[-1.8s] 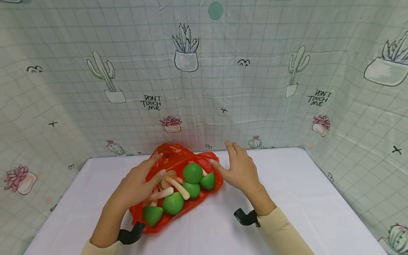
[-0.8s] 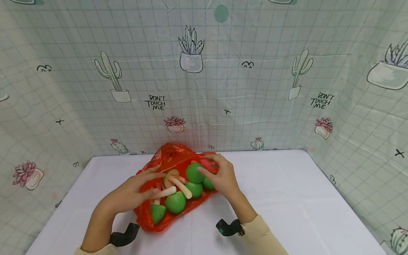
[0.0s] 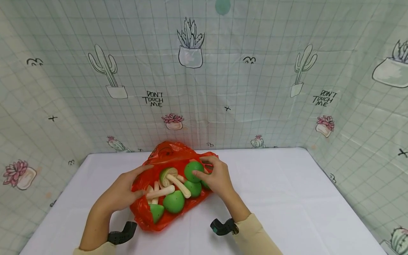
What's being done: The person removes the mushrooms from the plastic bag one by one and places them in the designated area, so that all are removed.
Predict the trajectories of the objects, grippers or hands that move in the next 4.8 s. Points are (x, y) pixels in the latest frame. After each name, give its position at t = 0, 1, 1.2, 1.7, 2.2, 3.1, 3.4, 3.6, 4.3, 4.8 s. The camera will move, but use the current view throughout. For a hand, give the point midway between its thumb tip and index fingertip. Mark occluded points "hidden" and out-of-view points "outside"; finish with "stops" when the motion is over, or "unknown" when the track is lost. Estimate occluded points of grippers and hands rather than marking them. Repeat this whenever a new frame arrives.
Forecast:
green-capped toy mushroom: (194, 171) (194, 170) (193, 170) (194, 168) (195, 162) (239, 144) (239, 147) (241, 150) (245, 159) (250, 162)
right hand: (198, 164) (197, 167) (197, 167) (198, 163) (202, 157) (246, 142) (247, 145) (247, 148) (250, 155) (256, 158)

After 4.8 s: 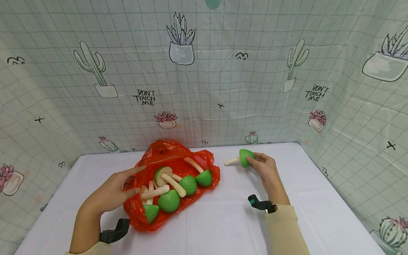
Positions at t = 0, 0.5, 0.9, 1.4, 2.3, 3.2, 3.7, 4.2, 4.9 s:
green-capped toy mushroom: (244, 159) (247, 162) (247, 162) (249, 163) (250, 166) stops
right hand: (250, 155) (253, 158) (254, 157) (254, 157) (253, 157) (254, 156) (257, 151) (254, 146) (221, 149)

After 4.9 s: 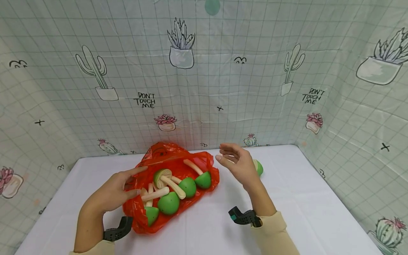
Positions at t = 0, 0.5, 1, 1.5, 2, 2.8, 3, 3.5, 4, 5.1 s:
green-capped toy mushroom: (166, 181) (166, 181) (166, 181) (166, 181) (166, 179) (168, 175) (167, 174) (169, 172) (168, 172) (216, 147)
right hand: (220, 151) (190, 169) (179, 182) (177, 187) (180, 187) (183, 177) (183, 176) (187, 172) (190, 169) (236, 147)

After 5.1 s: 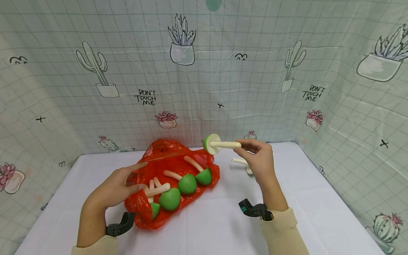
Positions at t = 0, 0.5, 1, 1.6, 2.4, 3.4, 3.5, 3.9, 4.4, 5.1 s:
green-capped toy mushroom: (217, 144) (226, 148) (230, 156) (232, 159) (233, 160) (230, 164) stops
right hand: (237, 144) (243, 148) (244, 153) (248, 158) (250, 166) (247, 175) (247, 175) (246, 174) (243, 168) (218, 163)

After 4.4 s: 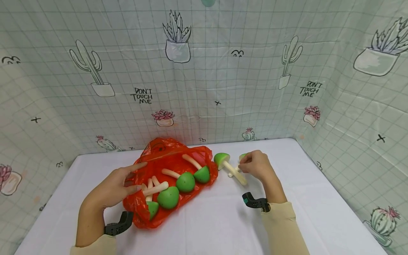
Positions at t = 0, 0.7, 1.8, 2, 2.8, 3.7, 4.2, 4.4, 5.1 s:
green-capped toy mushroom: (201, 172) (201, 172) (200, 172) (200, 171) (200, 169) (199, 168) (202, 166) (206, 162) (234, 148)
right hand: (241, 165) (216, 161) (206, 166) (206, 168) (204, 169) (204, 167) (207, 164) (213, 160) (241, 147)

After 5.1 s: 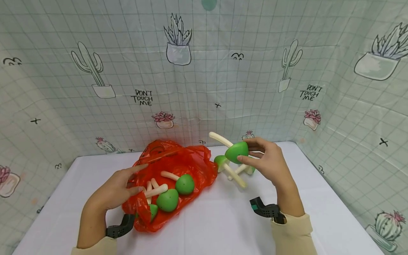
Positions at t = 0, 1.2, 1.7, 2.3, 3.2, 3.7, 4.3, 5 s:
green-capped toy mushroom: (234, 150) (244, 160) (246, 164) (248, 170) (251, 177) (251, 179) (251, 182) (251, 182)
right hand: (241, 150) (250, 158) (251, 163) (253, 169) (257, 177) (257, 180) (259, 174) (237, 159)

